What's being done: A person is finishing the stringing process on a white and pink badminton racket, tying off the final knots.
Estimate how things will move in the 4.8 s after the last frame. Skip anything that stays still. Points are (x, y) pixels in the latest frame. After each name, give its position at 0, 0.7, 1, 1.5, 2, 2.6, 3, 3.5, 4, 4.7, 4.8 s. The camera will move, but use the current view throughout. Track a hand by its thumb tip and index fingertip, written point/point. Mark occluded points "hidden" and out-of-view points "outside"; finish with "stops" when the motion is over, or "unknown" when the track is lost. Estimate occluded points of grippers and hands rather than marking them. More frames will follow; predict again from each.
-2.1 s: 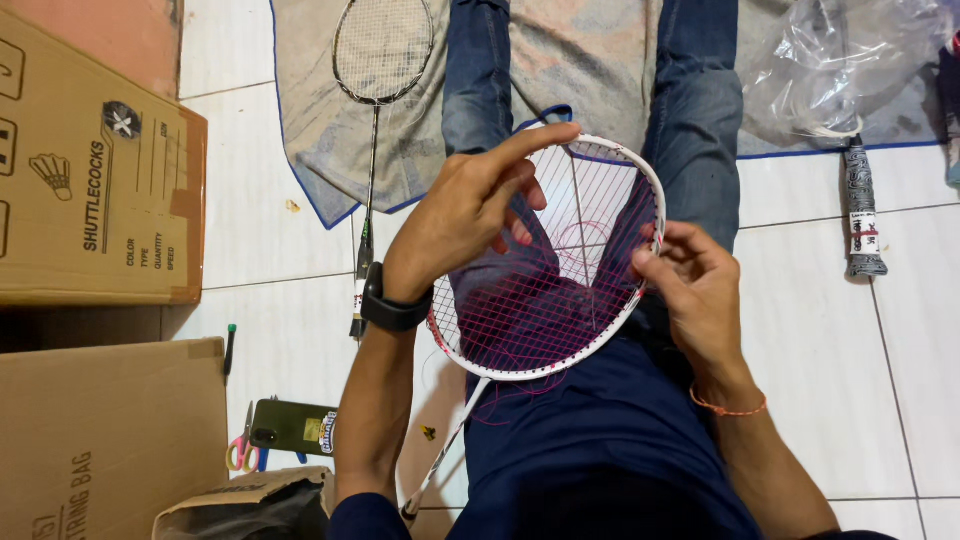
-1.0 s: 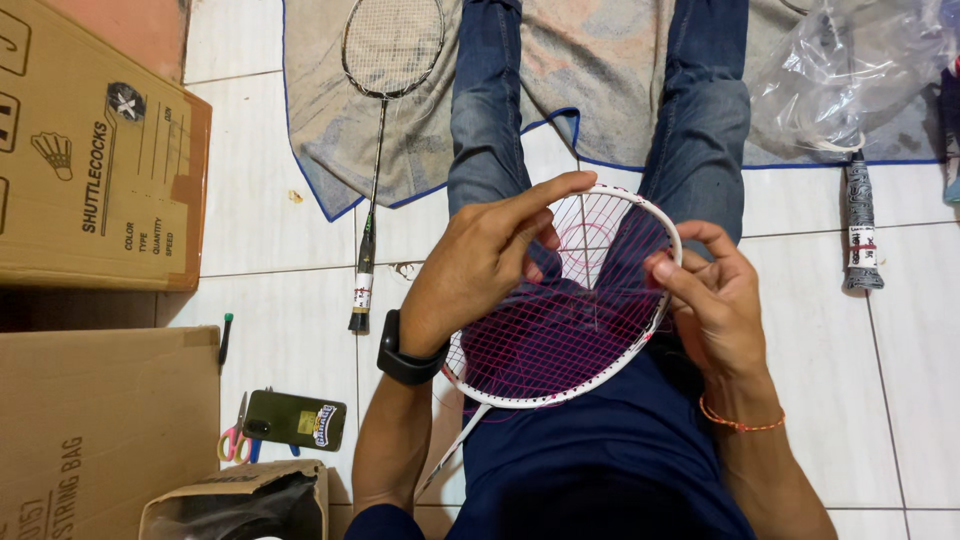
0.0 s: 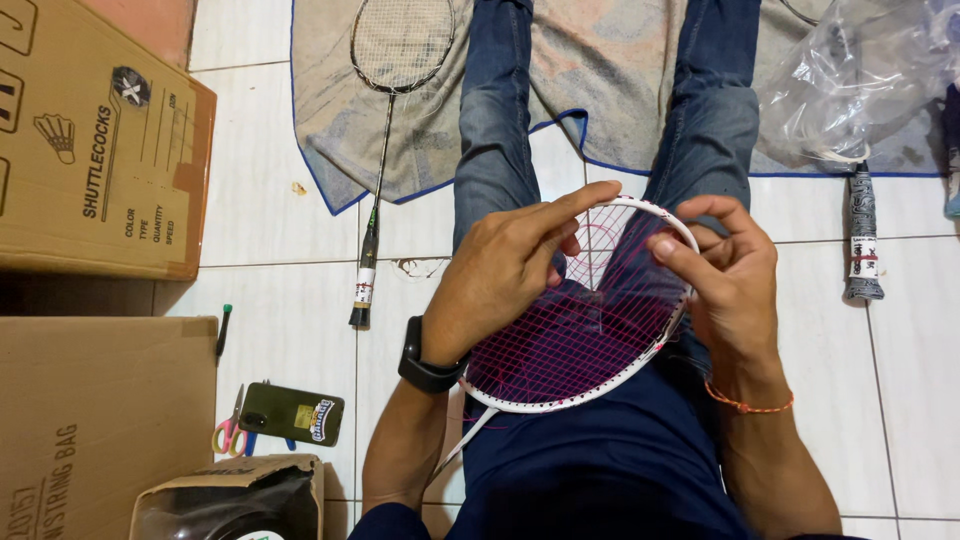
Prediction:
white and pink badminton racket: (576, 312) (572, 316) (567, 319) (571, 321) (568, 319) (560, 322) (558, 323) (563, 322) (555, 331) stops
left hand: (563, 230)/(616, 183) (562, 235)/(607, 185) (561, 236)/(591, 191) (570, 244)/(584, 220) (540, 249)/(544, 225) (509, 262)/(516, 240) (507, 256)/(517, 248) (516, 265)/(527, 251) (502, 266)/(504, 256) (506, 260)/(503, 235) (504, 260)/(513, 240)
right hand: (657, 244)/(681, 213) (628, 235)/(650, 196) (611, 232)/(633, 186) (606, 244)/(603, 186) (572, 236)/(553, 175) (541, 253)/(515, 185) (534, 258)/(507, 190) (542, 260)/(499, 196) (523, 261)/(535, 269) (530, 263)/(545, 277) (520, 261)/(538, 269)

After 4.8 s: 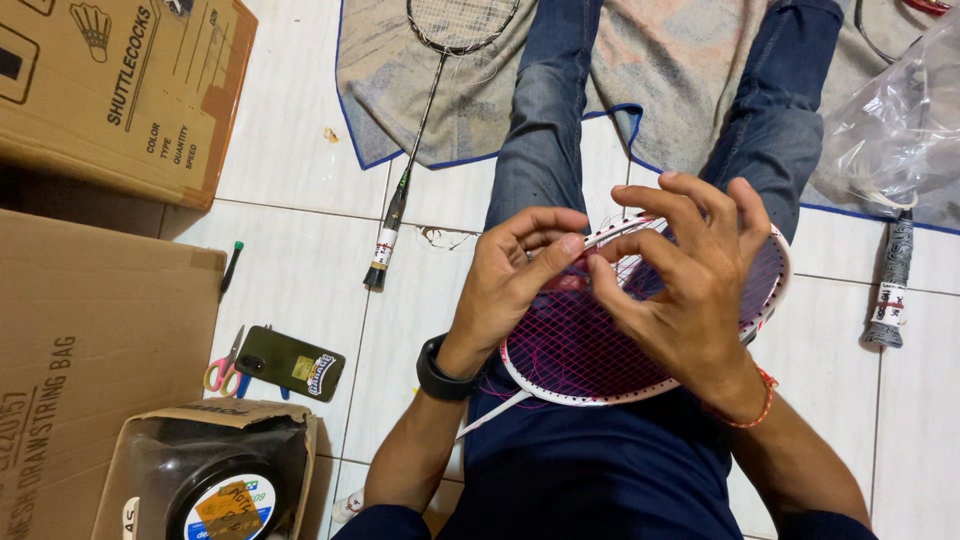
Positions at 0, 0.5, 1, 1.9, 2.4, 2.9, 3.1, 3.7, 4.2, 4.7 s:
white and pink badminton racket: (618, 322) (645, 315) (652, 313) (452, 178) (516, 175) (548, 199) (498, 188) (547, 217) (555, 195) (585, 209)
left hand: (577, 244)/(584, 225) (591, 222)/(595, 208) (584, 227)/(537, 161) (601, 184)/(651, 137) (644, 208)/(682, 178) (650, 221)/(686, 190) (620, 209)/(660, 167) (648, 240)/(706, 186) (696, 230)/(722, 253) (727, 248)/(737, 296)
right hand: (594, 247)/(614, 259) (609, 182)/(597, 139) (617, 193)/(620, 180) (820, 147)/(825, 156) (767, 175)/(761, 156) (719, 177)/(720, 166) (770, 162)/(777, 182) (696, 228)/(697, 264) (753, 264)/(744, 264) (788, 258)/(782, 265)

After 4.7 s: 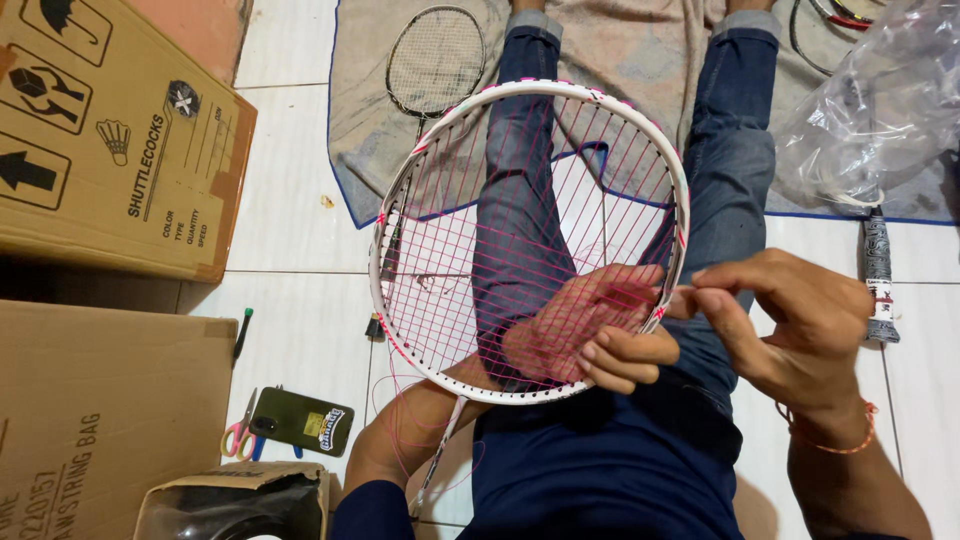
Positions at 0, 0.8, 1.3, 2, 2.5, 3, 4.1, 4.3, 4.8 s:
white and pink badminton racket: (525, 255) (515, 260) (518, 262) (524, 261) (553, 272) (614, 282) (593, 312) (596, 318) (607, 329)
left hand: (655, 275)/(662, 317) (649, 285)/(656, 313) (653, 285)/(636, 330) (653, 282)/(656, 307) (661, 292)/(663, 312) (637, 181)/(675, 141) (600, 216)/(644, 183) (596, 225)/(643, 189) (608, 237)/(651, 199)
right hand: (705, 279)/(703, 285) (709, 276)/(709, 289) (697, 279)/(693, 287) (706, 279)/(712, 270) (681, 288)/(670, 239) (701, 293)/(704, 267) (683, 289)/(708, 267) (695, 310)/(710, 266) (705, 296)/(721, 252)

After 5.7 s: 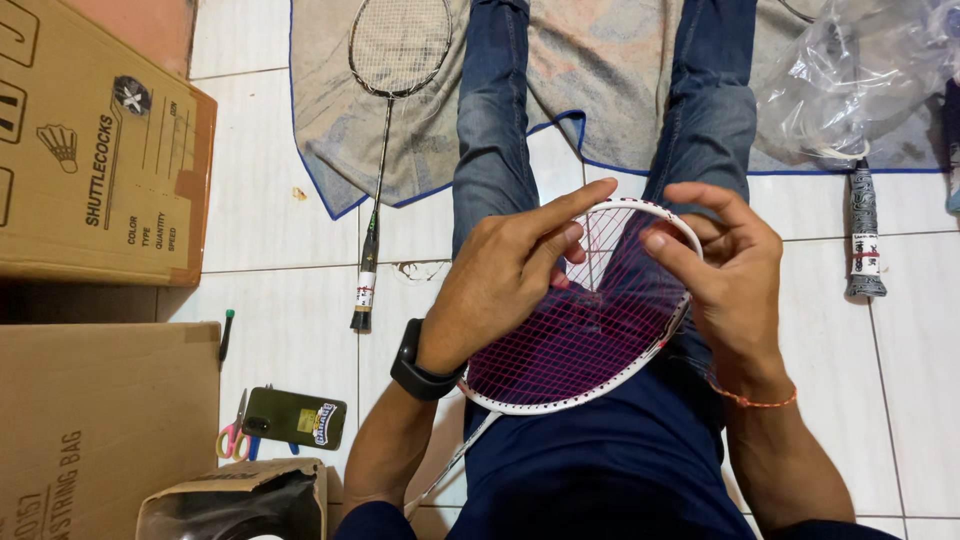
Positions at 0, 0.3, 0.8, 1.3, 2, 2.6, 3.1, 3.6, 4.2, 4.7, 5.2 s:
white and pink badminton racket: (576, 315) (576, 313) (577, 316) (580, 315) (580, 316) (580, 316) (574, 318) (571, 321) (566, 320) (530, 325) (542, 330)
left hand: (571, 231)/(613, 179) (571, 230)/(609, 183) (568, 228)/(606, 184) (573, 229)/(609, 182) (572, 230)/(609, 184) (569, 235)/(604, 189) (568, 236)/(596, 192) (563, 242)/(570, 221) (530, 255)/(540, 223) (489, 253)/(501, 255) (505, 254)/(496, 222)
right hand: (648, 240)/(667, 196) (654, 248)/(676, 207) (676, 253)/(684, 201) (654, 255)/(678, 210) (650, 255)/(670, 216) (637, 248)/(658, 206) (618, 239)/(638, 194) (588, 229)/(606, 179) (562, 241)/(547, 181) (541, 240)/(547, 222) (549, 281)/(560, 290)

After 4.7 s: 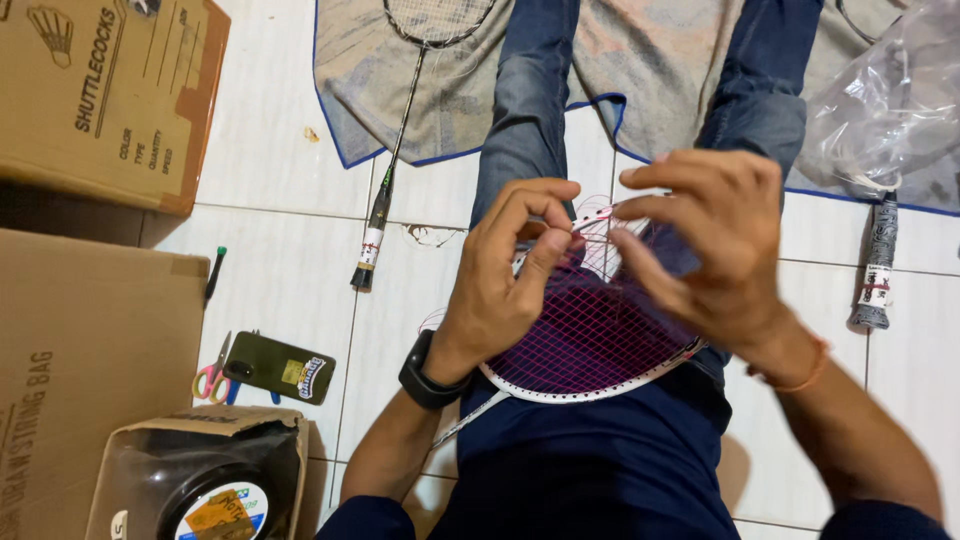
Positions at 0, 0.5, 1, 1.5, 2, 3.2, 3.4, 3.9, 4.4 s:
white and pink badminton racket: (591, 312) (588, 319) (586, 319) (586, 318) (588, 315) (541, 264) (411, 272) (417, 298) (393, 293)
left hand: (562, 228)/(568, 233) (565, 233)/(555, 197) (557, 233)/(534, 179) (553, 230)/(531, 184) (552, 229)/(531, 185) (636, 209)/(656, 226) (567, 199)/(587, 210) (569, 215)/(607, 229) (554, 223)/(596, 224)
right hand: (610, 224)/(624, 205) (605, 268)/(619, 279) (595, 258)/(608, 266) (587, 251)/(599, 260) (584, 248)/(596, 258) (716, 191)/(696, 188) (791, 154)/(810, 187) (776, 176)/(786, 191) (767, 172)/(790, 213)

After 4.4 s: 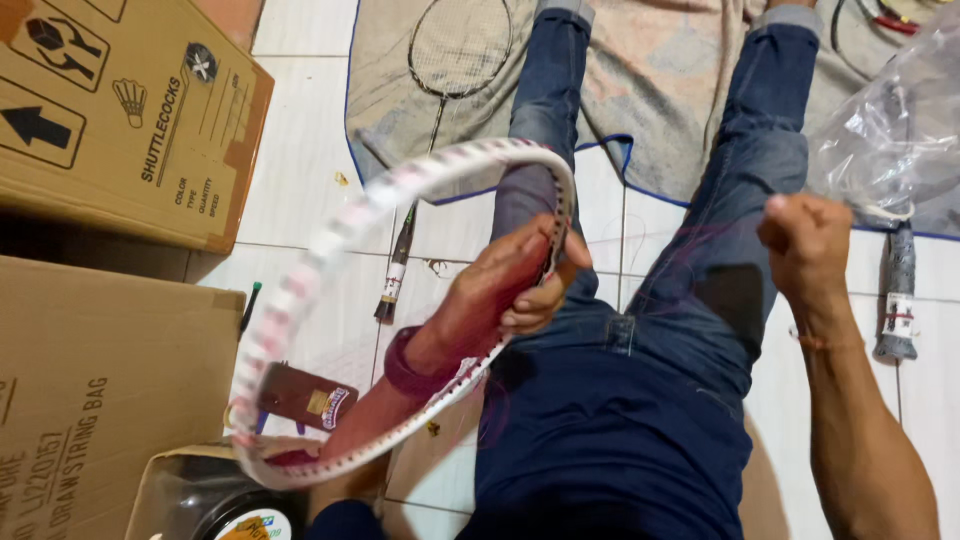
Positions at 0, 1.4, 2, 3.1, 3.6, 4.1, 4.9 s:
white and pink badminton racket: (408, 315) (523, 267) (522, 269) (518, 274) (519, 275) (520, 276) (564, 283)
left hand: (554, 252)/(592, 253) (662, 297)/(686, 328) (664, 302)/(702, 328) (656, 306)/(700, 322) (656, 308)/(695, 324) (655, 308)/(683, 320) (588, 171)/(618, 131)
right hand: (761, 206)/(785, 245) (723, 289)/(729, 294) (725, 292)/(731, 302) (711, 298)/(714, 307) (712, 299)/(715, 310) (711, 302)/(704, 295) (680, 302)/(680, 264)

